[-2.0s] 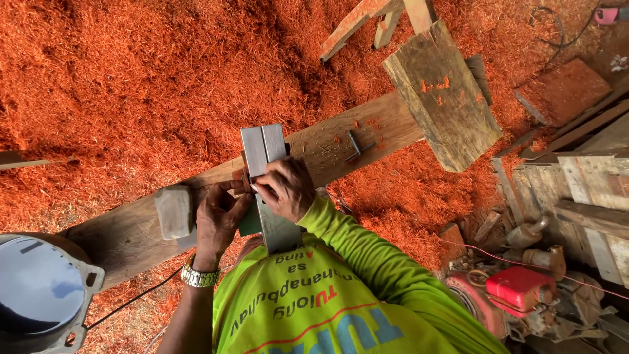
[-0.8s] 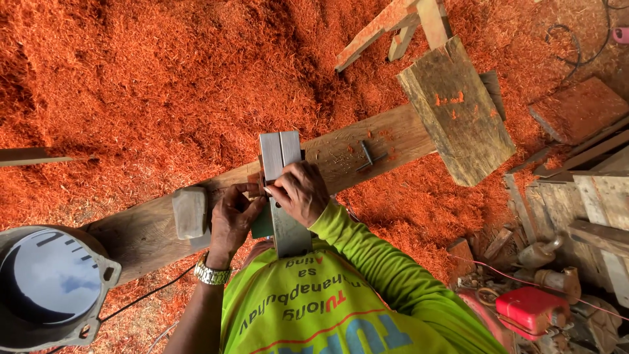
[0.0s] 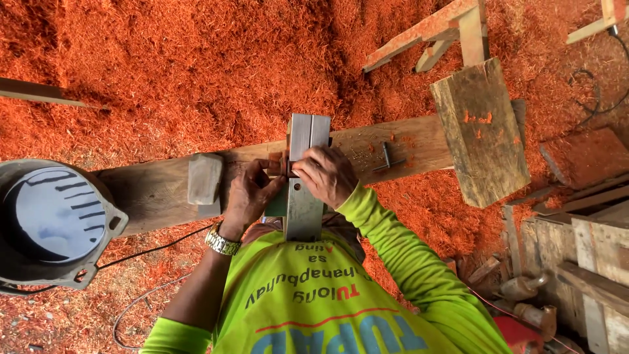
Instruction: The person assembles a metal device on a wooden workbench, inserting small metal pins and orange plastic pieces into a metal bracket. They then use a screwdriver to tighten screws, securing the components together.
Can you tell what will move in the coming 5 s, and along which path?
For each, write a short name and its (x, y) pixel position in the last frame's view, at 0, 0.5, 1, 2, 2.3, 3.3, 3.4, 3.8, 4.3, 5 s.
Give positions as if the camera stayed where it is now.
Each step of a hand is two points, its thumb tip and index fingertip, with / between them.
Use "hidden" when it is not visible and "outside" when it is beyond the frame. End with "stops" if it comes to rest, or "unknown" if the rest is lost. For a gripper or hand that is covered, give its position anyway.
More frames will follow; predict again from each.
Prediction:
left hand: (285, 182)/(277, 171) (285, 183)/(278, 171) (286, 183)/(278, 171) (257, 172)/(263, 159) (257, 156)/(281, 142) (288, 177)/(273, 152) (293, 181)/(279, 155) (292, 179)/(279, 153) (294, 182)/(280, 152) (296, 181)/(286, 150)
right hand: (295, 168)/(299, 169) (294, 167)/(298, 166) (293, 168)/(303, 166) (301, 165)/(296, 162) (284, 189)/(283, 176) (315, 172)/(311, 170) (315, 171)/(311, 169) (315, 172)/(310, 170) (308, 172)/(312, 171) (309, 174)/(306, 172)

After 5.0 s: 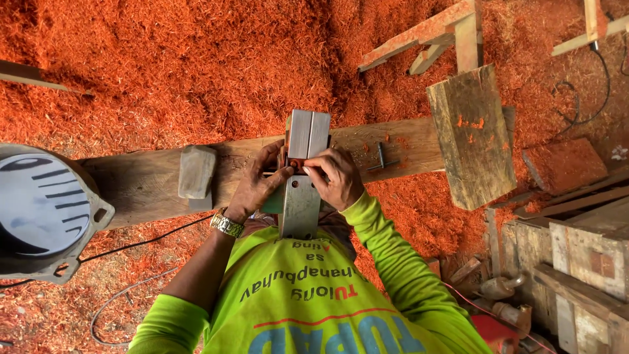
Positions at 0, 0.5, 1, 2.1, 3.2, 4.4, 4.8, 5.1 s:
left hand: (296, 173)/(287, 142) (293, 171)/(285, 143) (292, 168)/(283, 142) (294, 169)/(284, 141) (285, 166)/(290, 143) (301, 171)/(294, 142) stops
right hand: (309, 167)/(307, 164) (303, 163)/(313, 165) (305, 164)/(308, 158) (305, 164)/(309, 162) (311, 161)/(312, 159) (310, 164)/(315, 162) stops

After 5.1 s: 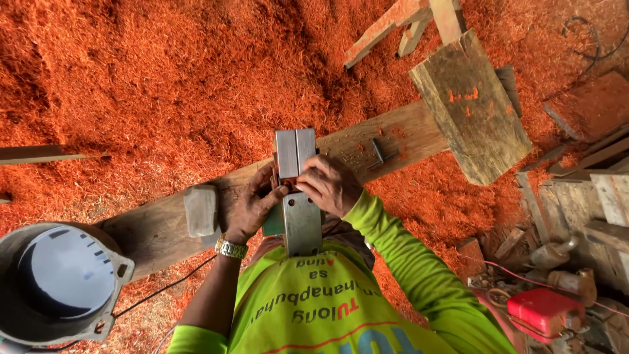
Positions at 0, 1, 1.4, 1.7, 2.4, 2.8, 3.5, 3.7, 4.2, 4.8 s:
green electric planer with metal base: (298, 191) (299, 186) (298, 181) (303, 174) stops
left hand: (294, 192)/(280, 164) (294, 184)/(277, 160) (296, 180)/(274, 159) (312, 165)/(282, 151) (307, 165)/(277, 150) (306, 166)/(276, 153) stops
right hand: (300, 183)/(304, 181) (303, 176)/(306, 174) (305, 173)/(305, 168) (308, 165)/(309, 161) (306, 165)/(306, 162) (306, 165)/(305, 164) (310, 170)/(308, 163) (310, 166)/(311, 163) (304, 168)/(301, 164) (306, 166)/(302, 164)

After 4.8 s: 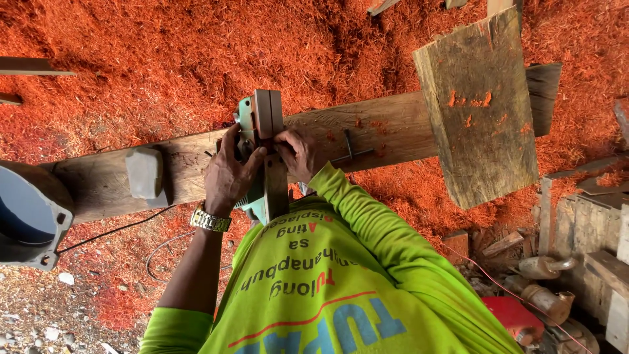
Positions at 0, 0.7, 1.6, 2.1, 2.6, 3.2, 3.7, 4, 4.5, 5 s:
metal T-handle socket wrench: (349, 148) (351, 140) (294, 153) (293, 152) (296, 149) (297, 147) (301, 160) (298, 162) (285, 152) (298, 166)
left hand: (263, 150)/(238, 127) (262, 153)/(239, 129) (261, 155)/(238, 132) (261, 156)/(238, 134) (263, 156)/(240, 132) (264, 158)/(240, 132) (264, 157)/(241, 135) (264, 158)/(242, 135) (266, 162)/(242, 137) (266, 164)/(244, 137)
right hand: (277, 143)/(273, 140) (354, 156)/(352, 154) (296, 150)/(296, 149) (293, 150)/(293, 152) (290, 151)/(293, 143) (298, 150)/(295, 142) (293, 155)/(291, 149) (290, 151)/(290, 147) (279, 156)/(289, 151) (298, 156)/(297, 153)

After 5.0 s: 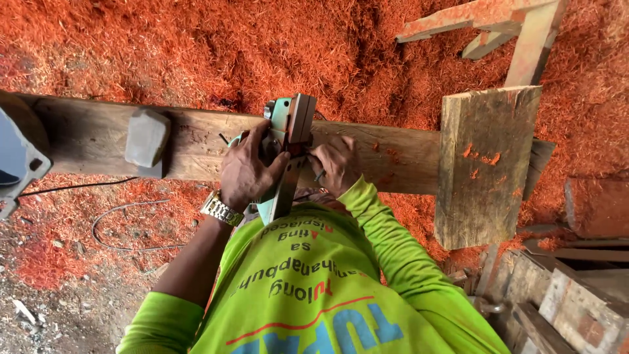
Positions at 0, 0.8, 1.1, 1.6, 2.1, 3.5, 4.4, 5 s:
green electric planer with metal base: (285, 157) (283, 160) (315, 163) (278, 164) (277, 164) (281, 161) stops
metal T-handle socket wrench: (316, 167) (315, 177) (343, 183) (314, 155) (311, 178) (313, 179) (316, 170) (312, 175)
left hand: (285, 158)/(268, 125) (284, 159)/(268, 125) (317, 165)/(305, 132) (282, 161)/(267, 130) stops
right hand: (311, 157)/(312, 154) (299, 156)/(298, 155) (329, 163)/(326, 158) (309, 158)/(309, 148) (294, 160)/(293, 157) (293, 161)/(292, 156) (298, 157)/(297, 152) (295, 153)/(295, 154)

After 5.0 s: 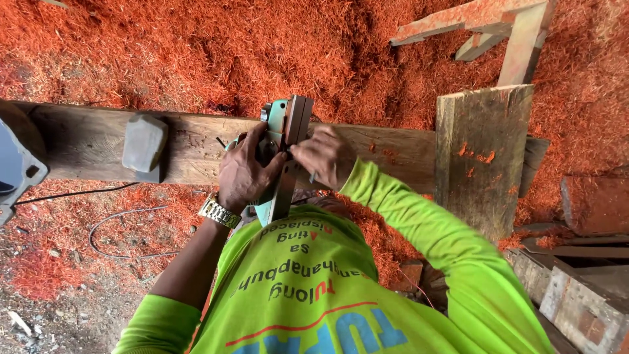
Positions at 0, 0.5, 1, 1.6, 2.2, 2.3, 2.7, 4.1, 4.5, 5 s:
metal T-handle socket wrench: (313, 173) (316, 157) (315, 172) (318, 144) (310, 159) (313, 170) (308, 150) (304, 159) stops

